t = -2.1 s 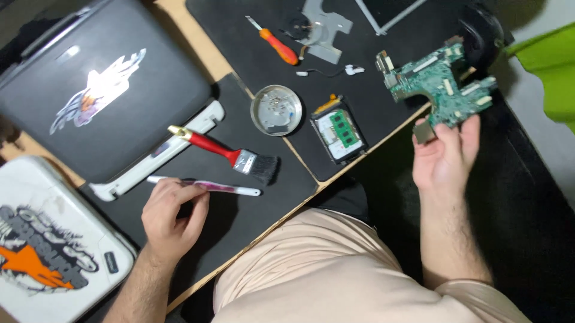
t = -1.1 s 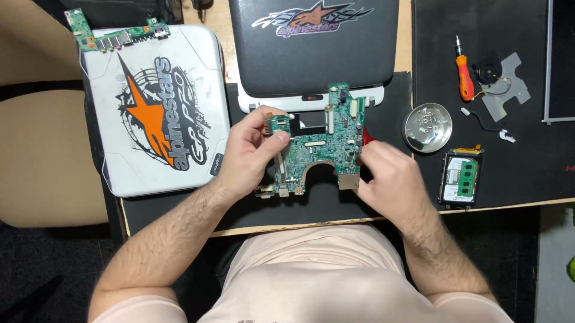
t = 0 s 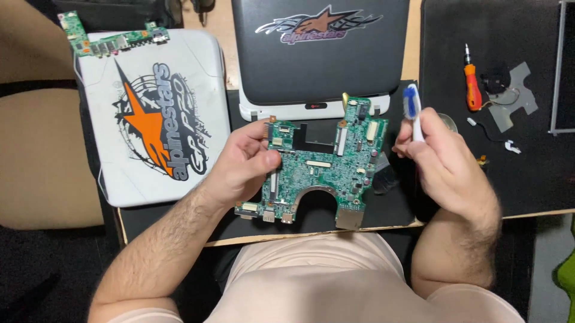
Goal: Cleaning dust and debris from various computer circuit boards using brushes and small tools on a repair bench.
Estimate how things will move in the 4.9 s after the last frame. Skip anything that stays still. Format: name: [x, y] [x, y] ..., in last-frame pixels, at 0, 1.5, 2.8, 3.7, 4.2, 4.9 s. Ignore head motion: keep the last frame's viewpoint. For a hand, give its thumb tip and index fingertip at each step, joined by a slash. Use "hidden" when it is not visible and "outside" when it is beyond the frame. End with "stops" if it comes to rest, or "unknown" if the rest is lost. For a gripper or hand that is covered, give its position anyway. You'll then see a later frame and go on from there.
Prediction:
green laptop motherboard: [319, 169] [322, 147] [308, 169] [319, 196] stops
pink and white toothbrush: [418, 136] [380, 135] [382, 102] [389, 82] [380, 97] [366, 93]
left hand: [278, 155]/[290, 140] [315, 152]/[303, 136] [291, 140]/[292, 121] [308, 161]/[312, 117] [315, 167]/[310, 120] [318, 174]/[313, 122]
right hand: [412, 143]/[402, 144] [335, 145]/[377, 148] [372, 112]/[353, 86] [427, 77]/[424, 67] [363, 106]/[384, 82] [355, 99]/[364, 72]

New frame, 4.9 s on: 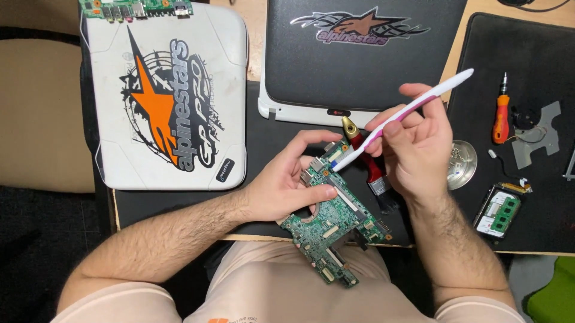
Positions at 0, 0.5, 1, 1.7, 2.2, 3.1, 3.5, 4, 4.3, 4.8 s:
pink and white toothbrush: [401, 117] [390, 119] [388, 120] [402, 115] [389, 123] [395, 122] [417, 115] [422, 117] [415, 118] [420, 117]
right hand: [389, 122]/[401, 92] [381, 124]/[394, 102] [376, 125]/[391, 103] [391, 119]/[408, 97] [375, 130]/[390, 105] [385, 125]/[402, 102] [404, 116]/[425, 95] [408, 118]/[429, 95] [403, 121]/[422, 96] [405, 121]/[425, 96]

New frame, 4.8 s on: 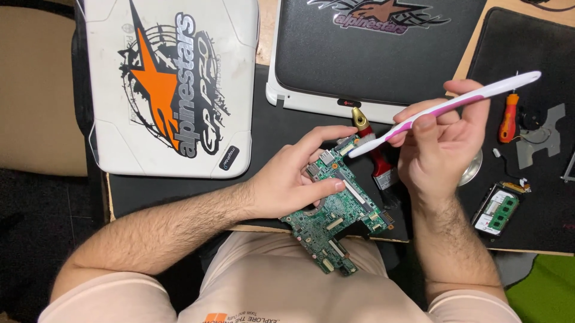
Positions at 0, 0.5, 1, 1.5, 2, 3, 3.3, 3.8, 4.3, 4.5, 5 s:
pink and white toothbrush: [440, 111] [422, 114] [418, 113] [411, 114] [412, 113] [425, 108] [432, 108] [412, 123] [420, 114] [431, 108] [411, 118]
right hand: [425, 115]/[446, 90] [409, 117]/[428, 95] [406, 116]/[424, 95] [403, 114]/[417, 95] [401, 116]/[415, 96] [412, 109]/[426, 87] [415, 108]/[429, 88] [394, 122]/[411, 98] [406, 113]/[421, 91] [417, 107]/[434, 85] [397, 119]/[415, 94]

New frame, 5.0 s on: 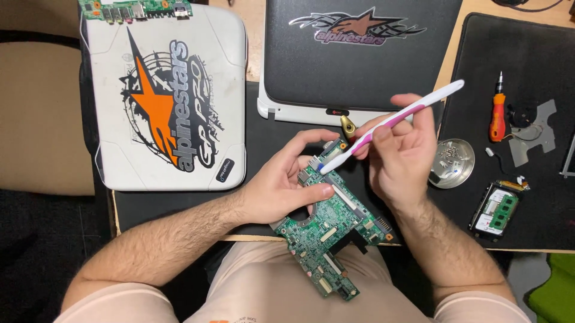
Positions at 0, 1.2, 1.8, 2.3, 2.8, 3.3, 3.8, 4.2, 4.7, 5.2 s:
green laptop motherboard: [330, 220] [313, 223] [329, 209] stops
pink and white toothbrush: [390, 124] hidden [296, 204] stops
red-handled paintbrush: [369, 162] [363, 160] [446, 148] [433, 158] [404, 155] [408, 156] [410, 168] [403, 148] [395, 158] [439, 125]
left hand: [334, 190]/[336, 134] [318, 184]/[326, 128] [330, 176]/[330, 129] [330, 178]/[328, 128] [330, 178]/[328, 128] [330, 179]/[328, 129] [329, 177]/[325, 125] [327, 177]/[326, 128] [327, 173]/[322, 120] [329, 180]/[327, 128]
right hand: [380, 126]/[397, 101] [334, 174]/[326, 148] [438, 145]/[463, 139] [405, 150]/[436, 144] [377, 154]/[403, 146] [380, 152]/[409, 146] [381, 166]/[409, 156] [377, 143]/[406, 138] [359, 152]/[387, 148] [410, 123]/[443, 110]

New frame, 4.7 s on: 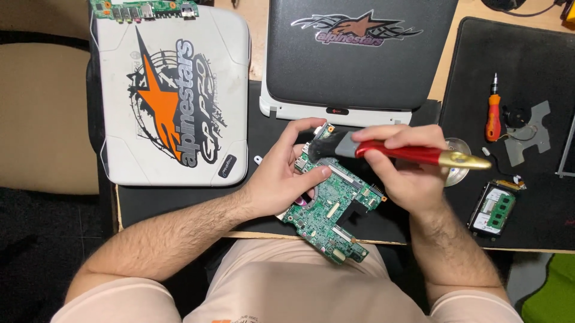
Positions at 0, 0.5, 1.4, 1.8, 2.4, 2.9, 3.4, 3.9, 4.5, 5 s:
green laptop motherboard: [332, 199] [333, 202] [294, 148] [317, 193] [346, 193] [337, 194] [329, 185] [323, 187] [314, 177] [315, 170]
pink and white toothbrush: [298, 199] [298, 199] [312, 213] [459, 185] [379, 183] [396, 182] [426, 144] [391, 170] [369, 185] [368, 178]
red-handled paintbrush: [395, 152] [437, 120] [351, 148] stops
left hand: [328, 169]/[324, 117] [331, 174]/[329, 124] [279, 134]/[257, 125] [324, 199]/[322, 190] [363, 207]/[353, 170] [358, 213]/[339, 172] [344, 210]/[356, 139] [343, 216]/[350, 150] [327, 219]/[336, 159] [337, 212]/[345, 165]
right hand: [360, 147]/[388, 142] [409, 119]/[441, 106] [315, 215]/[318, 209] [452, 198]/[433, 191] [354, 195]/[346, 181] [379, 189]/[360, 178] [385, 161]/[400, 106] [384, 165]/[403, 142] [360, 182]/[354, 159] [356, 179]/[350, 178]

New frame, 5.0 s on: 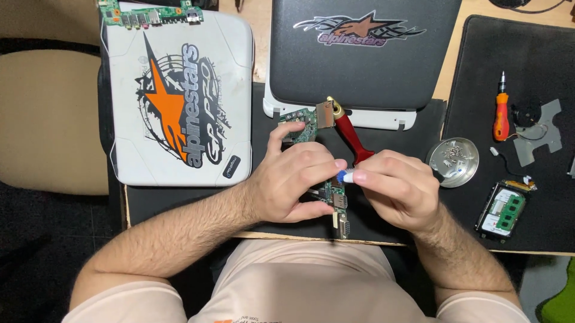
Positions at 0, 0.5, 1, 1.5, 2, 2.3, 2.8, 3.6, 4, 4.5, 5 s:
pink and white toothbrush: [367, 178] [366, 175] [366, 170] [369, 183] [367, 169] [365, 167] [377, 191] [369, 171] [382, 185] [367, 170] [377, 171]
right hand: [357, 179]/[350, 178] [358, 175]/[350, 173] [362, 173]/[350, 168] [365, 175]/[352, 171] [357, 173]/[350, 166] [357, 172]/[348, 165] [370, 186]/[362, 184] [360, 173]/[351, 167] [377, 180]/[368, 174] [356, 172]/[348, 166] [373, 171]/[366, 164]

